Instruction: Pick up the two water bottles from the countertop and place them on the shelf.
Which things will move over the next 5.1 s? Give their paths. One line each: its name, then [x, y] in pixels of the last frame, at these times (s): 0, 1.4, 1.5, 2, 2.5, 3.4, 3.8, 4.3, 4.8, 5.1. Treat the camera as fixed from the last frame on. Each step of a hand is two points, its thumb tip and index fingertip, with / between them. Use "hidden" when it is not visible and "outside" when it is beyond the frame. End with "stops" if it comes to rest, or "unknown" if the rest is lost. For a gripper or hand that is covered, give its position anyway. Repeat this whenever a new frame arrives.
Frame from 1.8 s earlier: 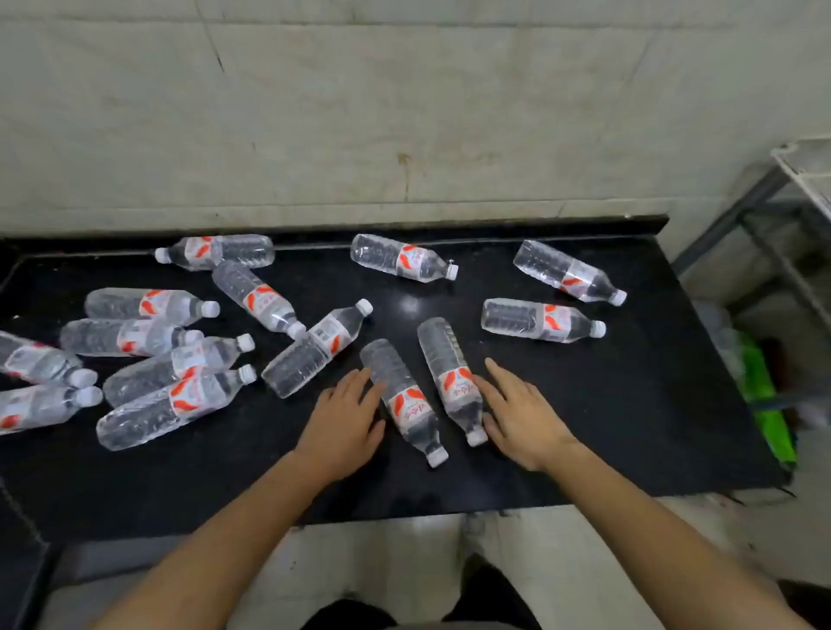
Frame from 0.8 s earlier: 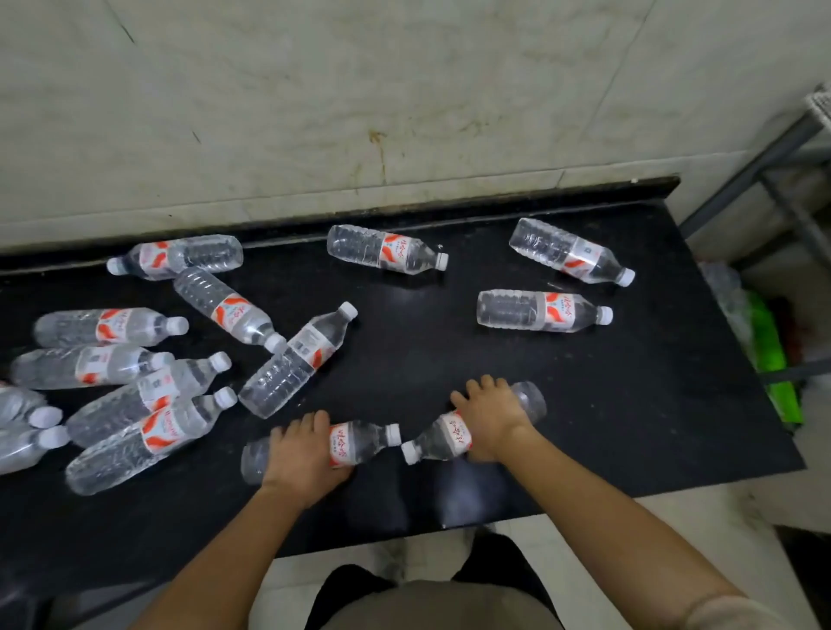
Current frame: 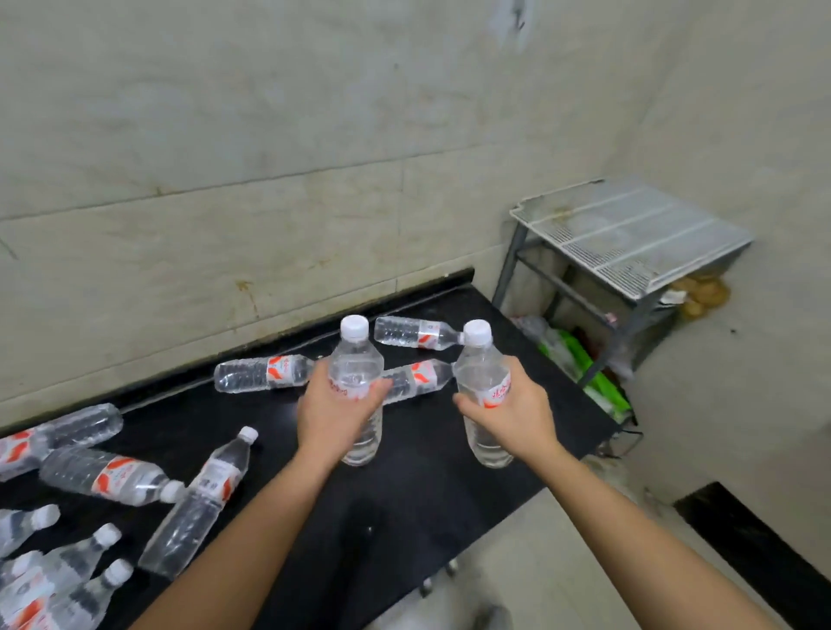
clear water bottle with red-white label: [356, 392] [682, 166] [668, 156] [601, 151] [596, 149] [578, 164] stops
clear water bottle with red-white label: [484, 394] [777, 174] [755, 161] [635, 147] [603, 150] stops
left hand: [389, 383]/[353, 364] [698, 127]/[679, 140] [688, 122]/[665, 135] [612, 121]/[588, 133] [613, 117]/[571, 134] [601, 157]/[575, 146] [606, 207]/[573, 207] [632, 292]/[589, 288] [553, 367]/[501, 369] [497, 361]/[458, 353]
right hand: [457, 400]/[483, 368] [776, 153]/[780, 155] [751, 145]/[755, 144] [638, 129]/[632, 133] [613, 142]/[598, 148] [629, 157]/[629, 130] [625, 183]/[617, 153] [621, 248]/[601, 214] [573, 333]/[549, 299] [523, 324]/[501, 299]

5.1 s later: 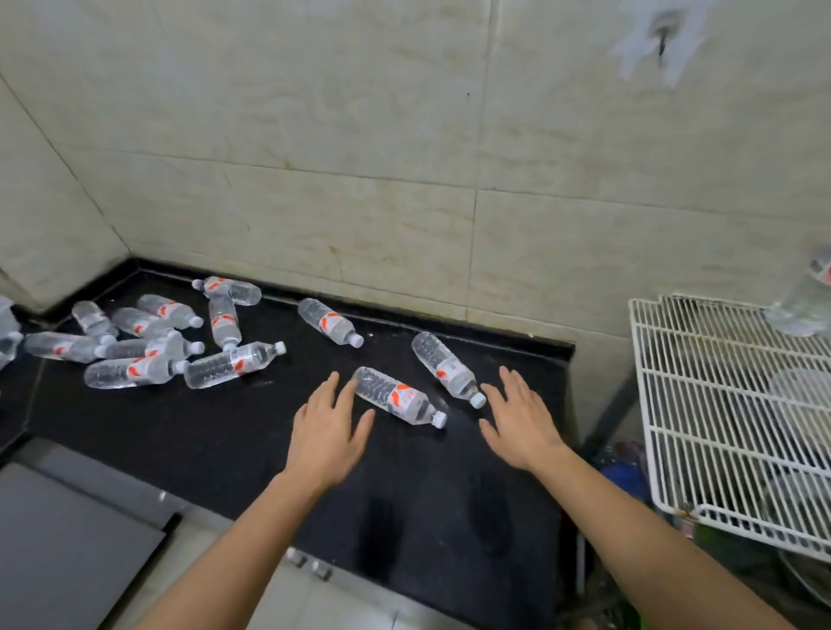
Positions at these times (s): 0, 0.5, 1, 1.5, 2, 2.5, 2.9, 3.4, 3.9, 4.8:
clear water bottle with red-white label: [397, 397] [397, 397] [396, 401] [372, 399] [365, 375] [371, 393] [353, 407] [387, 330] [674, 401] outside
clear water bottle with red-white label: [448, 368] [448, 368] [444, 367] [452, 367] [471, 390] [474, 404] [464, 407] [506, 376] outside outside
left hand: [369, 411]/[351, 378] [390, 415]/[387, 383] [400, 418]/[405, 387] [382, 417]/[375, 386] [382, 380]/[360, 371] [386, 408]/[370, 383] [370, 411]/[358, 401] [411, 312]/[403, 300] [765, 392]/[698, 349] outside
right hand: [482, 416]/[488, 377] [453, 413]/[469, 381] [465, 406]/[472, 382] [463, 380]/[472, 367] [447, 396]/[479, 365] [450, 425]/[494, 393] [437, 415]/[469, 390] [469, 347]/[503, 340] outside outside

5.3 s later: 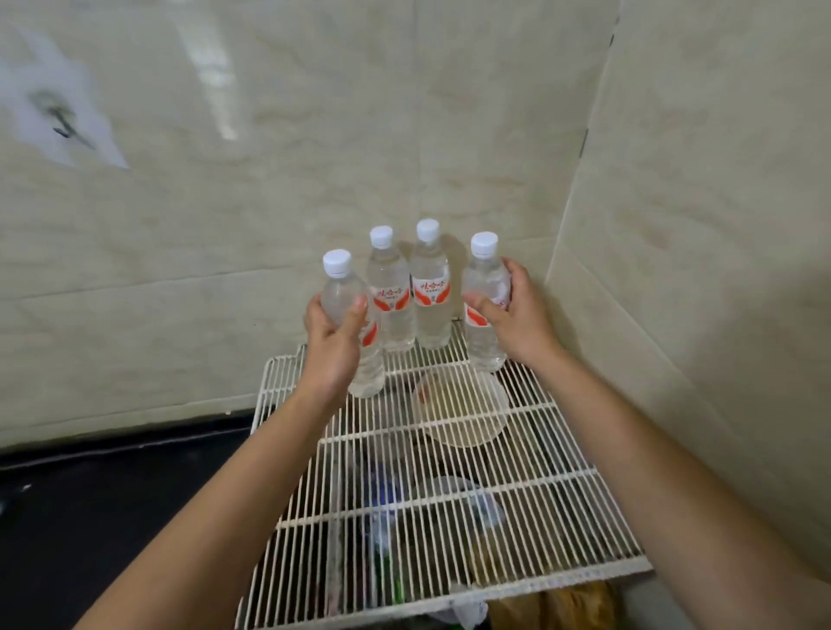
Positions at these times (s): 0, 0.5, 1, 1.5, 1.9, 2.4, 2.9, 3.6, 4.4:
clear water bottle with red-white label: [353, 323] [343, 302] [345, 297] [349, 293] stops
clear water bottle with red-white label: [486, 303] [478, 280] [475, 281] [472, 279] stops
left hand: [365, 291]/[340, 286] [347, 277]/[325, 274] [357, 335]/[346, 326] [357, 335]/[352, 320] [296, 323]/[268, 289] outside unknown
right hand: [462, 291]/[490, 263] [465, 298]/[491, 250] [467, 329]/[474, 305] [456, 336]/[476, 295] [440, 294]/[473, 235] [188, 461]/[201, 374] outside outside outside

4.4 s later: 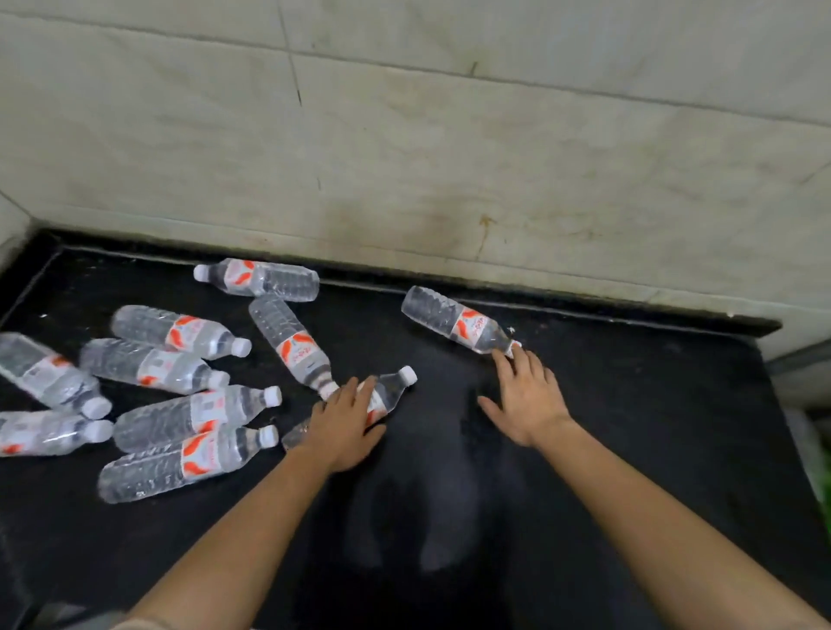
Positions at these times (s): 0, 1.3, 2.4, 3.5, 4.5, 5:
clear water bottle with red-white label: [356, 408] [369, 411] [517, 399] hidden outside outside
clear water bottle with red-white label: [460, 322] [541, 459] [663, 486] hidden outside outside
left hand: [382, 421]/[368, 370] [384, 417]/[360, 376] [535, 414]/[510, 365] unknown
right hand: [480, 394]/[501, 345] [559, 440]/[527, 414] [631, 476]/[695, 436] unknown

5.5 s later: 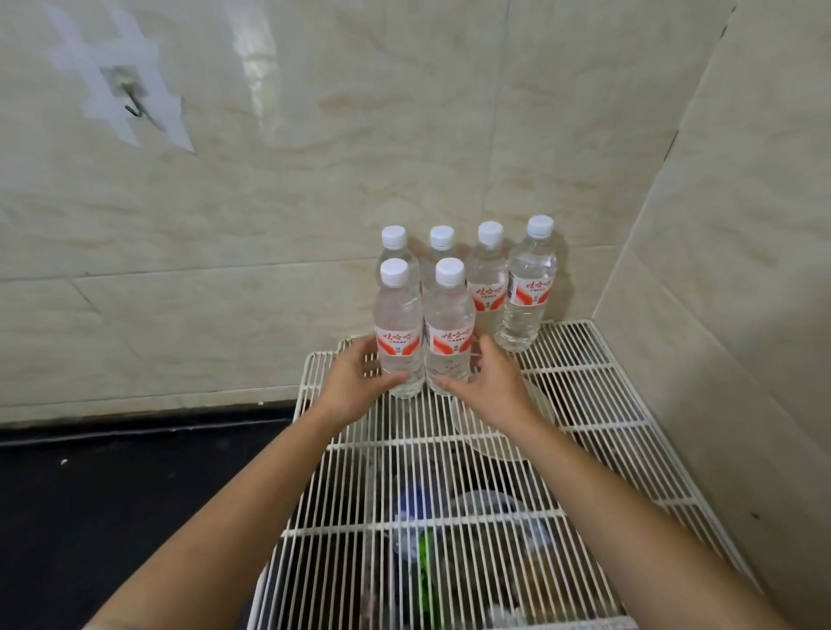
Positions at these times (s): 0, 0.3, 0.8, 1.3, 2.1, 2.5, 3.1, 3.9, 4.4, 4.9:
left hand: [409, 377]/[388, 338] [409, 386]/[398, 349] [405, 386]/[393, 342] [276, 464]/[240, 417] unknown
right hand: [427, 379]/[460, 331] [438, 386]/[458, 352] [437, 382]/[473, 334] [401, 426]/[428, 359] outside outside outside outside outside outside

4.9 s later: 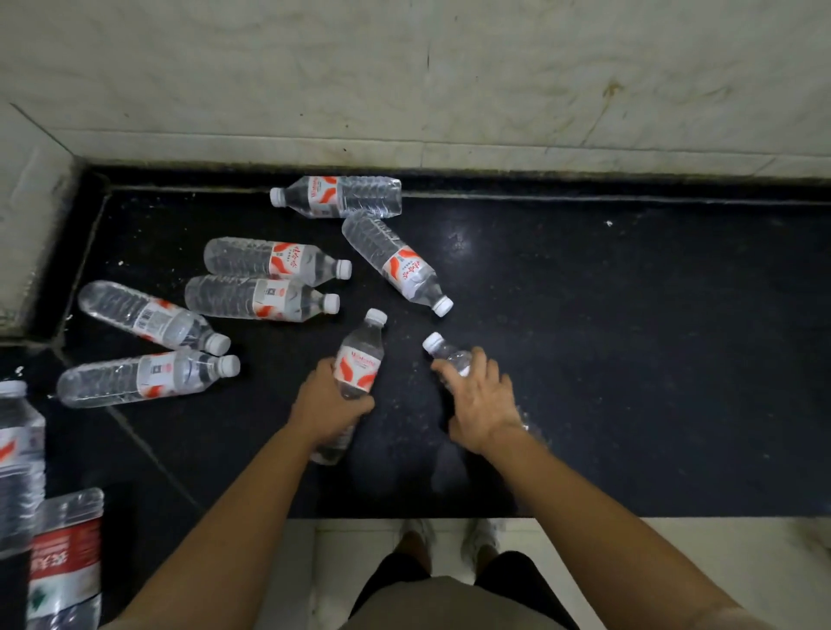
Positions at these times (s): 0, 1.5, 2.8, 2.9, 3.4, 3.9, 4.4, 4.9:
clear water bottle with red-white label: [349, 383] [596, 242] outside outside outside outside outside outside
clear water bottle with red-white label: [478, 387] outside outside outside outside outside outside outside
left hand: [381, 402]/[341, 366] [684, 242]/[614, 213] unknown
right hand: [449, 421]/[440, 356] outside outside outside outside outside outside outside

